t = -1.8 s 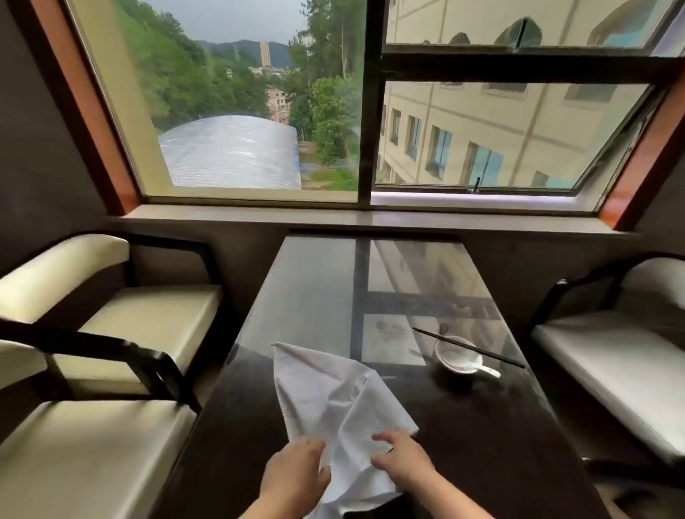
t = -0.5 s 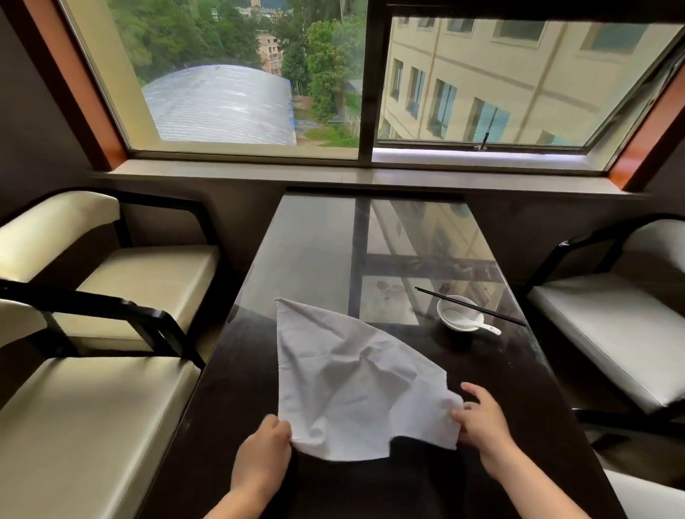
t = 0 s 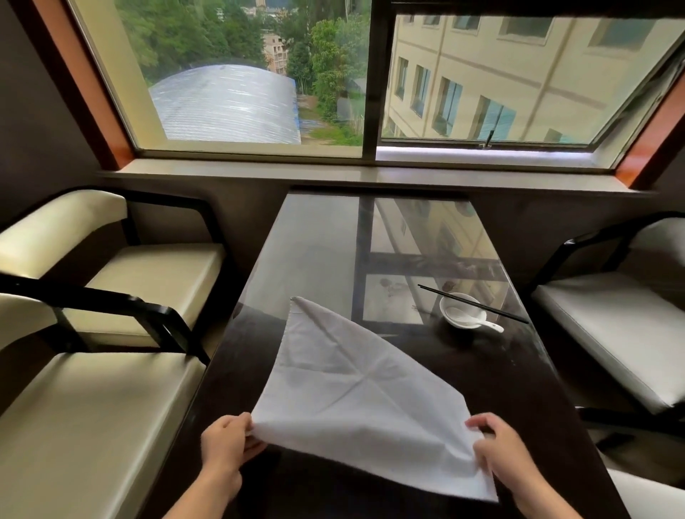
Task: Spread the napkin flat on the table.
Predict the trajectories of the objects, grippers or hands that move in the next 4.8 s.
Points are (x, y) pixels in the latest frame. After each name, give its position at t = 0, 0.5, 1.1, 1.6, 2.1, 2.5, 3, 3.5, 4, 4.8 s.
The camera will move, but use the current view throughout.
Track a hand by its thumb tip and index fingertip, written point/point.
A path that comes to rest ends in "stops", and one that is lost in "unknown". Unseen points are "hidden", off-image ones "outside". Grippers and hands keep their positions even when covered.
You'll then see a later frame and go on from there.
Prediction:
white cloth napkin: (364, 401) (362, 413) (350, 409) (349, 405) (356, 392) (356, 392) (361, 403) (360, 406) (362, 407) (365, 439)
left hand: (250, 427)/(253, 431) (289, 439)/(288, 409) (316, 455)/(309, 409) (316, 455)/(309, 408) (319, 454)/(309, 405) (319, 453)/(310, 402) (277, 445)/(266, 422) (269, 454)/(244, 440) (259, 449)/(251, 432) (237, 515)/(235, 502)
right hand: (483, 457)/(466, 431) (451, 409)/(459, 393) (441, 369)/(435, 359) (431, 362)/(428, 367) (440, 340)/(431, 345) (451, 364)/(466, 356) (445, 491)/(447, 472) (461, 474)/(464, 468) (476, 494)/(479, 485) outside/(500, 513)

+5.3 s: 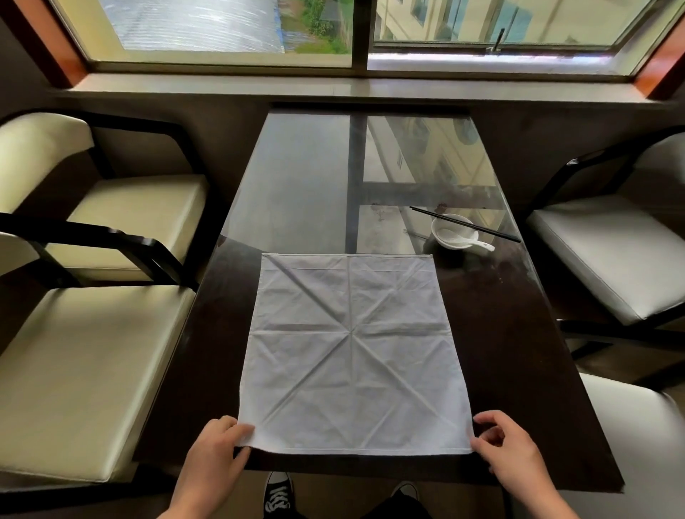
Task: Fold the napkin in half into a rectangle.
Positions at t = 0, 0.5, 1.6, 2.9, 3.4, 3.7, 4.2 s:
white cloth napkin: (352, 351) (351, 342) (347, 331) (344, 310) stops
left hand: (247, 451)/(253, 430) (249, 407)/(252, 403) (235, 366)/(236, 361) (258, 273)/(256, 273) (256, 268)/(256, 271) (254, 267)/(245, 263) (259, 298)/(248, 295)
right hand: (470, 445)/(472, 430) (448, 416)/(455, 395) (476, 383)/(463, 372) (417, 263)/(420, 268) (420, 259)/(424, 265) (419, 259)/(426, 264) (433, 289)/(438, 288)

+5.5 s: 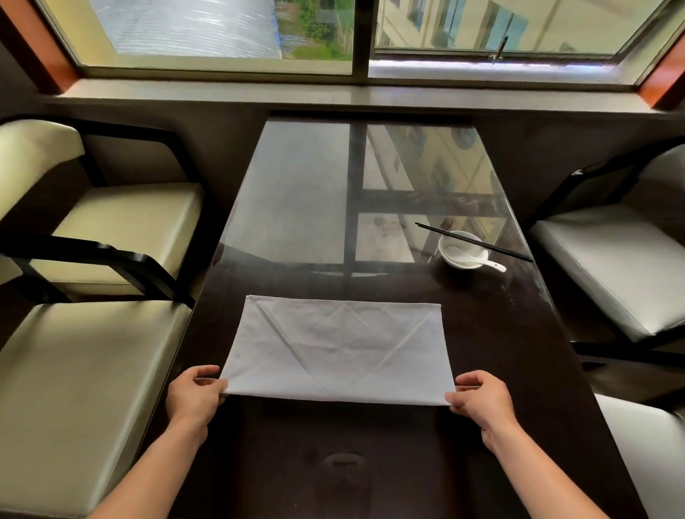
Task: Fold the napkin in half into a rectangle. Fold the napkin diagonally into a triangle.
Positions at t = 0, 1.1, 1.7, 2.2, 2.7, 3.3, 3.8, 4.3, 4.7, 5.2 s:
white cloth napkin: (340, 350) (338, 374) (337, 375) (324, 370) (318, 368) (317, 369) (318, 369) (322, 366) stops
left hand: (225, 382)/(219, 370) (319, 450)/(330, 414) (332, 448)/(335, 441) (327, 443)/(324, 427) (335, 448)/(333, 419) (336, 452)/(329, 425) (335, 463)/(331, 434) (361, 443)/(349, 395) (362, 450)/(349, 399) (356, 447)/(347, 399)
right hand: (447, 402)/(455, 385) (452, 463)/(436, 440) (423, 421)/(420, 417) (380, 342)/(383, 345) (363, 336)/(367, 340) (364, 333)/(367, 335) (369, 340)/(368, 332) (410, 366)/(412, 338) (446, 369)/(449, 361) (447, 369)/(450, 363)

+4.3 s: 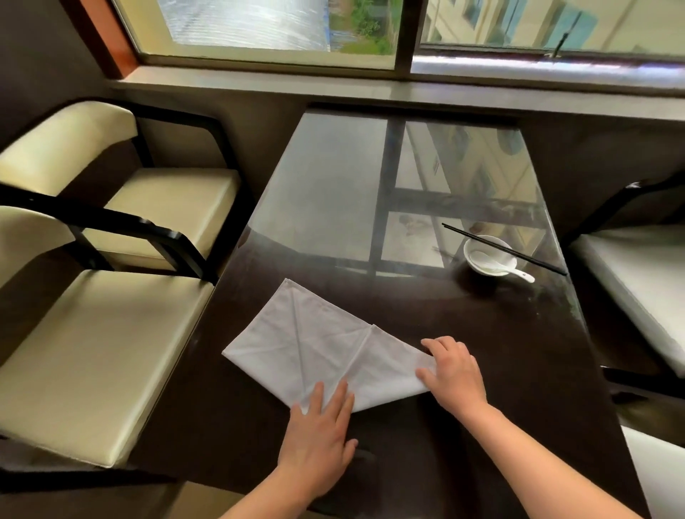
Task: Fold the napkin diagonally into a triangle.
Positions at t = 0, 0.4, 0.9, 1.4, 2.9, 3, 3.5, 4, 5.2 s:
white cloth napkin: (330, 355) (333, 355) (333, 355) (341, 352) (356, 364) (354, 363) (354, 365) (345, 370) (353, 352)
left hand: (359, 437)/(353, 388) (359, 443)/(353, 391) (353, 440)/(350, 391) (328, 434)/(320, 397) (289, 427)/(288, 404) (284, 414)/(286, 385) (272, 383)/(275, 342) (258, 405)/(264, 359) (261, 382)/(263, 368)
right hand: (419, 368)/(424, 340) (457, 376)/(461, 368) (458, 376)/(462, 370) (446, 353)/(449, 349) (419, 371)/(418, 357) (401, 411)/(399, 394) (343, 473)/(340, 440) (330, 450)/(329, 456) (328, 355)/(329, 356)

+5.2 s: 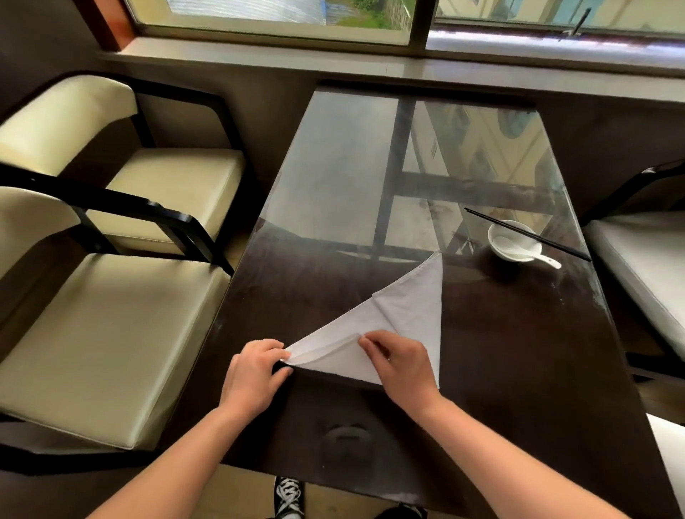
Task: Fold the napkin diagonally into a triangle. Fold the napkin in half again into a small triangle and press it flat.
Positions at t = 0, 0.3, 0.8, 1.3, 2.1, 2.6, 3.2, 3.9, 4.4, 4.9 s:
left hand: (289, 367)/(289, 353) (295, 343)/(293, 346) (292, 339)/(293, 341) (290, 340)/(290, 340) (293, 337)/(285, 337) (288, 339)/(287, 341) (286, 347)/(288, 335) (287, 376)/(289, 365) (299, 375)/(297, 358) (298, 368)/(310, 332)
right hand: (362, 340)/(362, 341) (368, 301)/(366, 310) (376, 308)/(377, 307) (377, 307)/(378, 312) (401, 343)/(399, 342) (442, 376)/(443, 376) (422, 382)/(435, 378) (440, 393)/(448, 379) (366, 427)/(376, 387) (376, 385)/(375, 380)

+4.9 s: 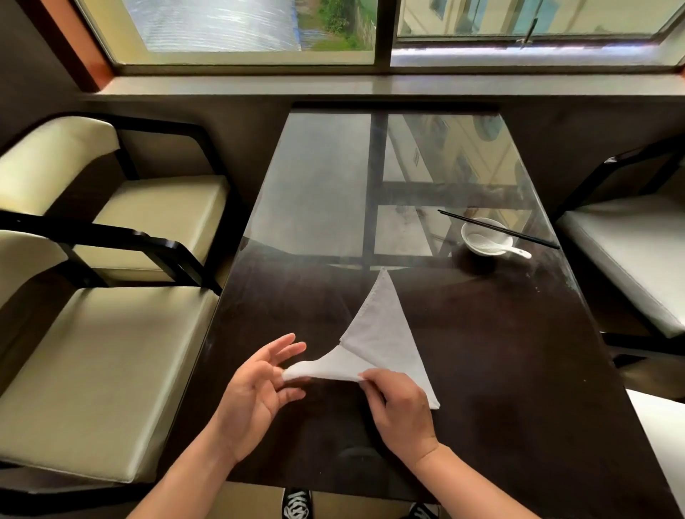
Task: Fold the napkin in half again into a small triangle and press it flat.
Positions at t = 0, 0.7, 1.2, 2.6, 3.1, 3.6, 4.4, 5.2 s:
white cloth napkin: (377, 342) (380, 327) (385, 335) (389, 332) (388, 335) (388, 340) (391, 345) (390, 337)
left hand: (285, 374)/(296, 339) (351, 334)/(355, 323) (364, 316)/(359, 306) (355, 324)/(355, 318) (351, 331)/(348, 334) (345, 333)/(341, 333) (366, 363)/(344, 339) (319, 356)/(329, 354)
right hand: (364, 385)/(363, 380) (388, 340)/(388, 344) (389, 303)/(391, 307) (387, 277)/(388, 279) (377, 273)/(376, 260) (384, 281)/(386, 276) (441, 298)/(448, 304) (451, 348)/(459, 349)

